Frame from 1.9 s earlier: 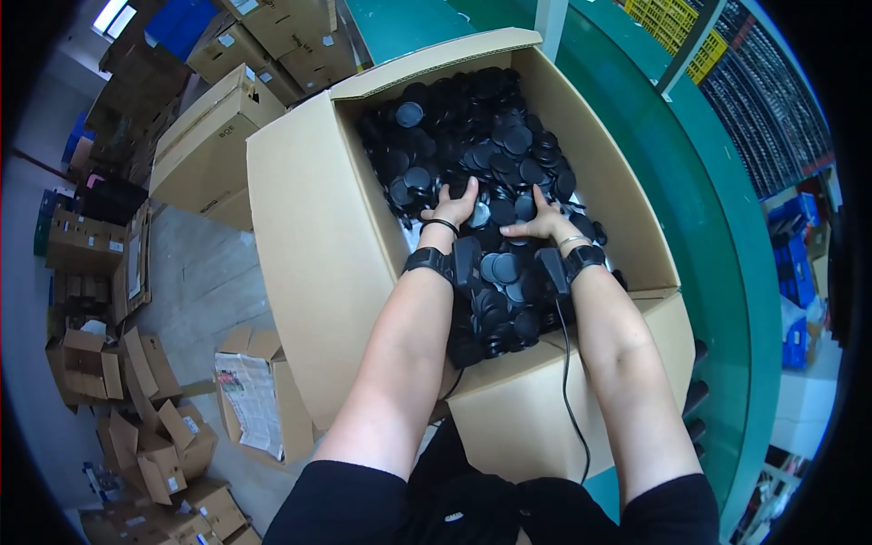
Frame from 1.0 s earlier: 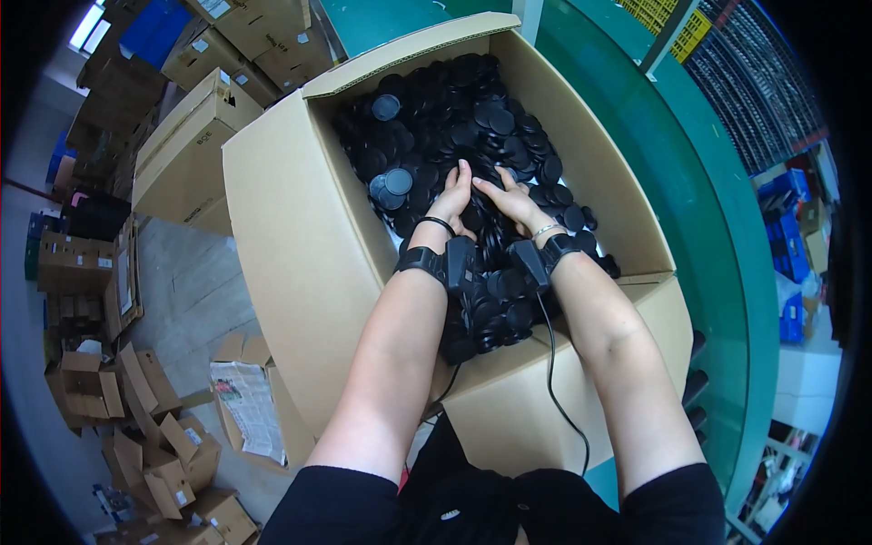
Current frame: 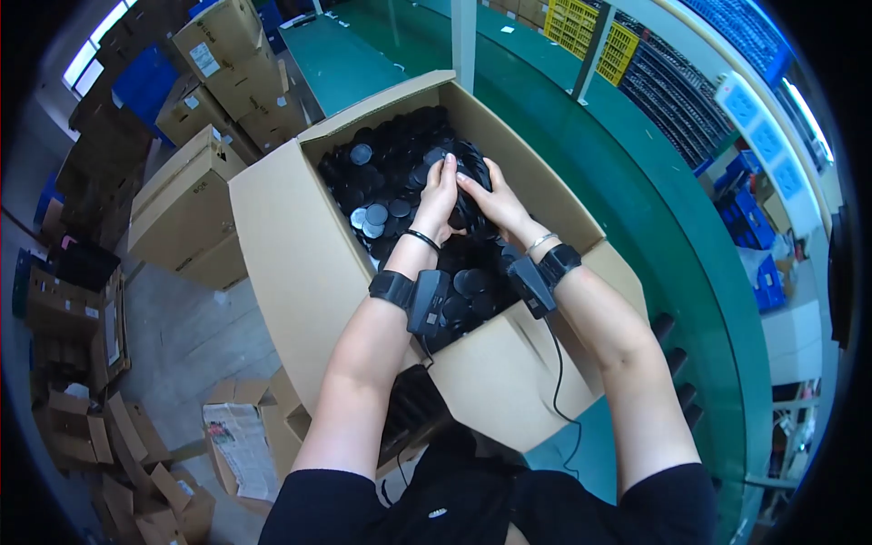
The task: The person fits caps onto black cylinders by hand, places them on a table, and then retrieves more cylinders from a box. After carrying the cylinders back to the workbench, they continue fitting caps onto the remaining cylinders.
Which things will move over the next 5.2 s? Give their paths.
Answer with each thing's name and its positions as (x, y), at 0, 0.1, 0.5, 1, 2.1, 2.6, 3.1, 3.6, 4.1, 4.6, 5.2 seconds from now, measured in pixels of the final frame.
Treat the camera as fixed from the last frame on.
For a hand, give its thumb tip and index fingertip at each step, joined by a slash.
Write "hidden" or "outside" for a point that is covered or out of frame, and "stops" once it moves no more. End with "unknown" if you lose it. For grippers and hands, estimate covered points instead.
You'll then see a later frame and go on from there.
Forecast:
handful of black round caps: (466, 184) (482, 183) (667, 263) (696, 511) (637, 531) stops
left hand: (448, 156)/(447, 161) (463, 152)/(458, 153) (675, 224)/(647, 208) (714, 497)/(708, 486) (652, 529)/(647, 515) (644, 528)/(648, 508) (649, 519)/(654, 497) (622, 530)/(647, 501) (607, 527)/(636, 498) (606, 516)/(626, 495) (436, 489)/(434, 482)
right hand: (461, 178)/(480, 163) (476, 174)/(493, 154) (683, 269)/(684, 231) (702, 514)/(710, 501) (639, 531)/(642, 534) (637, 532)/(641, 535) outside outside outside outside outside

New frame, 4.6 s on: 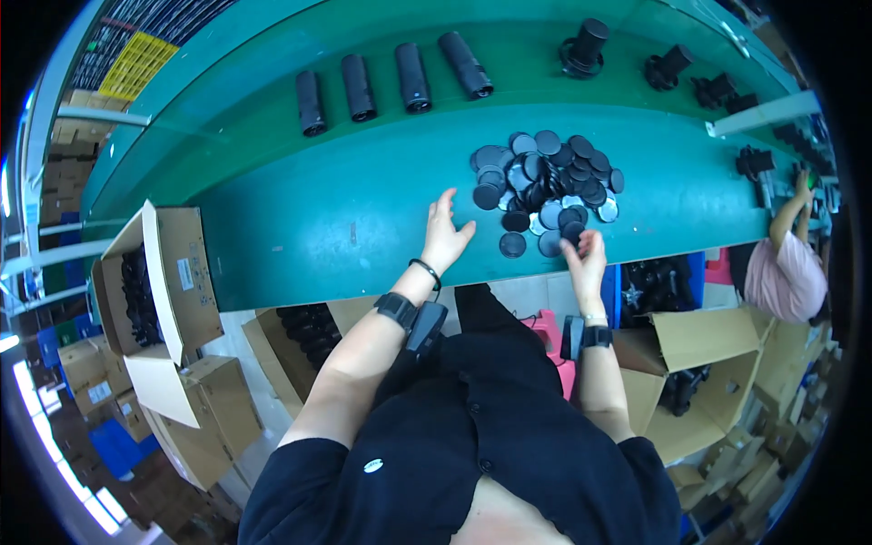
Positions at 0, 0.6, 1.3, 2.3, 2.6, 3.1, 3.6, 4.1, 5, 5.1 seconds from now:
left hand: (470, 222)/(446, 186) (355, 375)/(353, 372) (361, 398)/(364, 395) (350, 334)/(360, 341) (348, 335)/(363, 349) (347, 338)/(359, 348) (347, 344)/(350, 336) (347, 344)/(353, 334) (345, 352)/(350, 341) (344, 351)/(351, 339)
right hand: (569, 242)/(586, 236) (555, 218)/(562, 216) (332, 343)/(327, 338) (331, 292)/(322, 282) (331, 305)/(330, 289) (324, 309)/(333, 299) (331, 302)/(339, 293) (331, 304)/(335, 290) (329, 317)/(338, 307) (331, 316)/(340, 305)

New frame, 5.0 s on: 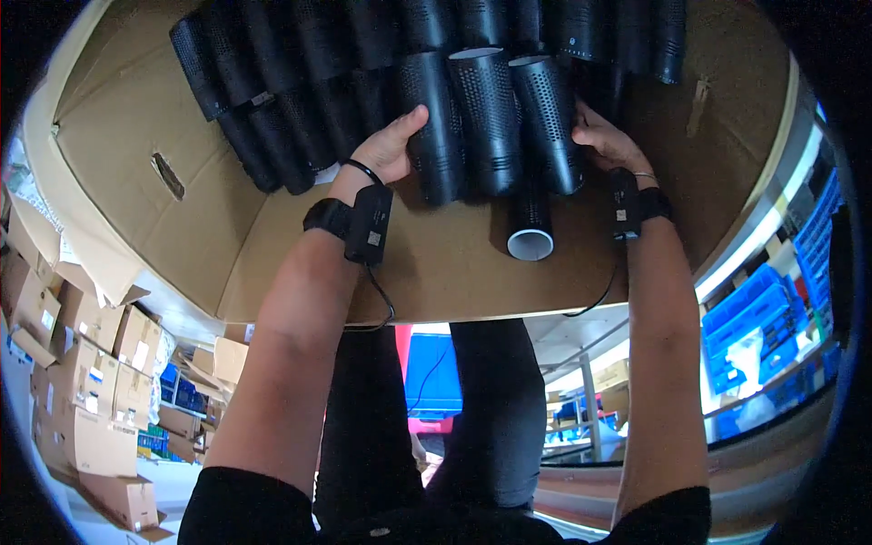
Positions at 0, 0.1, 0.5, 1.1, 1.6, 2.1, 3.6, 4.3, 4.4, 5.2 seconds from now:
bunch of black perforated cylinders: (490, 125) (494, 126) (488, 121) (484, 126) (475, 149) (457, 127) outside outside outside (655, 517)
left hand: (419, 112)/(448, 111) (426, 111)/(452, 111) (433, 126)/(447, 111) (436, 121)/(442, 100) (425, 158)/(422, 105) (414, 131)/(421, 99) outside outside outside/(652, 538) (692, 521)/(701, 486)
right hand: (578, 135)/(552, 93) (576, 136)/(553, 96) (562, 128)/(539, 94) (545, 125)/(530, 89) (542, 151)/(522, 92) (516, 95)/(504, 100) outside outside outside/(635, 537) (628, 504)/(635, 483)

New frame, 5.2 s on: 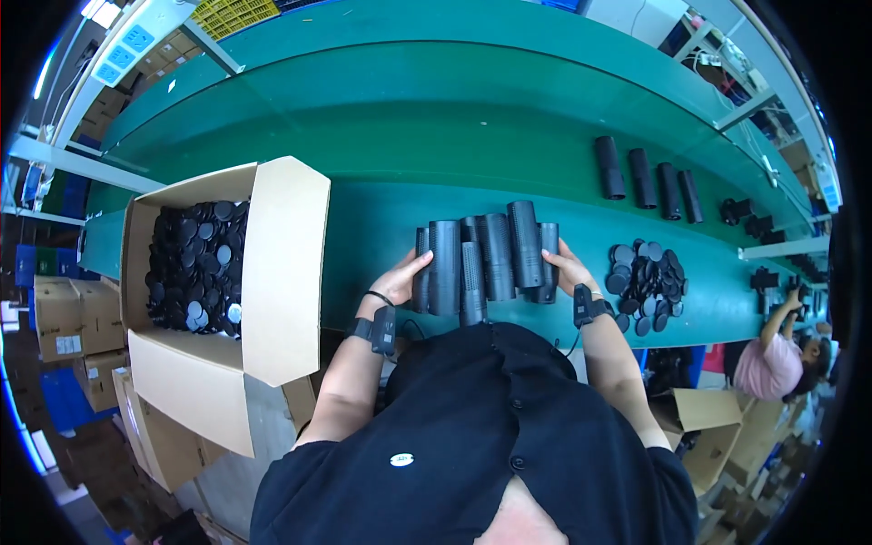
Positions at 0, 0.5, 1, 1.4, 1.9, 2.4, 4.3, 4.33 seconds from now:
bunch of black perforated cylinders: (485, 259) (482, 257) (474, 256) (469, 255) (464, 250) (455, 247) (403, 302) (403, 302)
left hand: (431, 250)/(432, 243) (436, 260)/(396, 246) (431, 261)/(402, 238) (469, 265)/(439, 261) (400, 217)/(372, 206) (378, 255)/(354, 243) (414, 464)/(415, 462) (414, 461)/(414, 458)
right hand: (545, 249)/(545, 232) (561, 238)/(582, 224) (546, 247)/(565, 232) (548, 252)/(563, 237) (548, 262)/(560, 239) (540, 259)/(548, 234) (410, 408)/(408, 400) (405, 406)/(406, 397)

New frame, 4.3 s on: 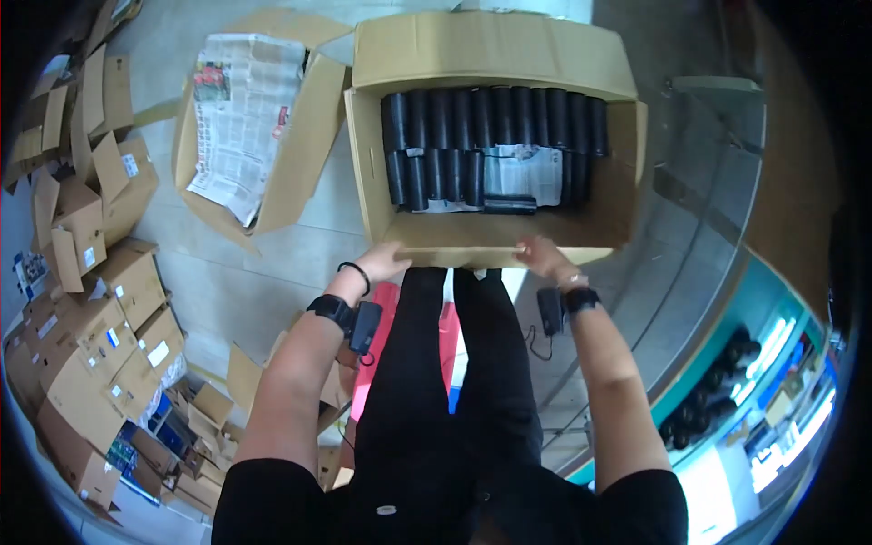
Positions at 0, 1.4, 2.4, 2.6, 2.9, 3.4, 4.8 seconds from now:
bunch of black perforated cylinders: (437, 178) (447, 176) (457, 184) (456, 183) (458, 191) (484, 222) (645, 479)
left hand: (411, 263)/(405, 249) (415, 175)/(400, 176) (440, 182)/(441, 175) (433, 179)/(440, 180) (435, 189)/(443, 192) (444, 230)/(468, 223) (667, 481)/(654, 474)
right hand: (516, 255)/(522, 249) (471, 186)/(498, 166) (473, 182)/(477, 180) (476, 180)/(476, 183) (481, 184)/(476, 187) (517, 244)/(505, 224) (637, 489)/(640, 476)

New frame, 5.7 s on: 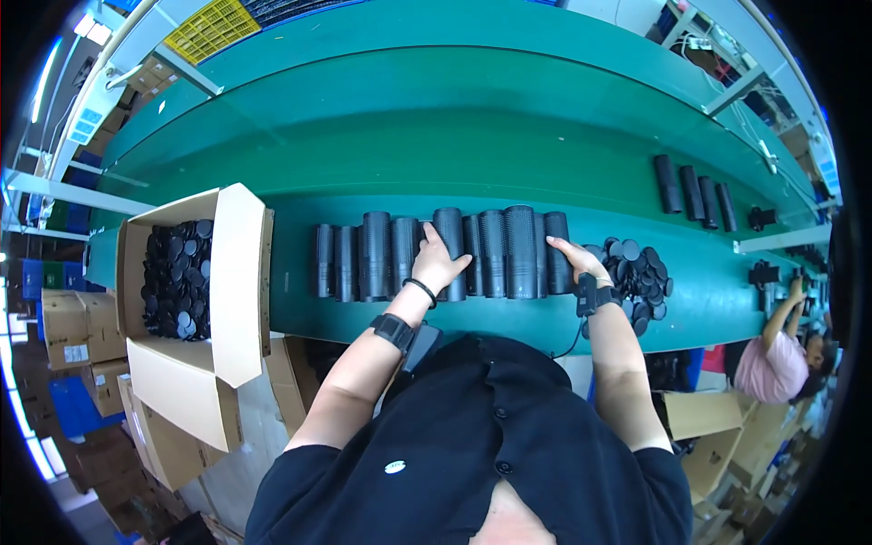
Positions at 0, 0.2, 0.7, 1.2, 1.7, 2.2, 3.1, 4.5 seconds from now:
left hand: (468, 261)/(425, 225) (470, 261)/(426, 217) (483, 265)/(448, 220) (448, 321)/(448, 310) (387, 449)/(378, 440) (370, 454)/(371, 454) (348, 429)/(357, 436) (351, 431)/(359, 436)
right hand: (551, 237)/(545, 239) (554, 242)/(562, 239) (550, 256)/(579, 234) (559, 260)/(574, 235) (403, 441)/(388, 428) (374, 423)/(368, 415) (340, 387)/(343, 373) (341, 410)/(346, 397)

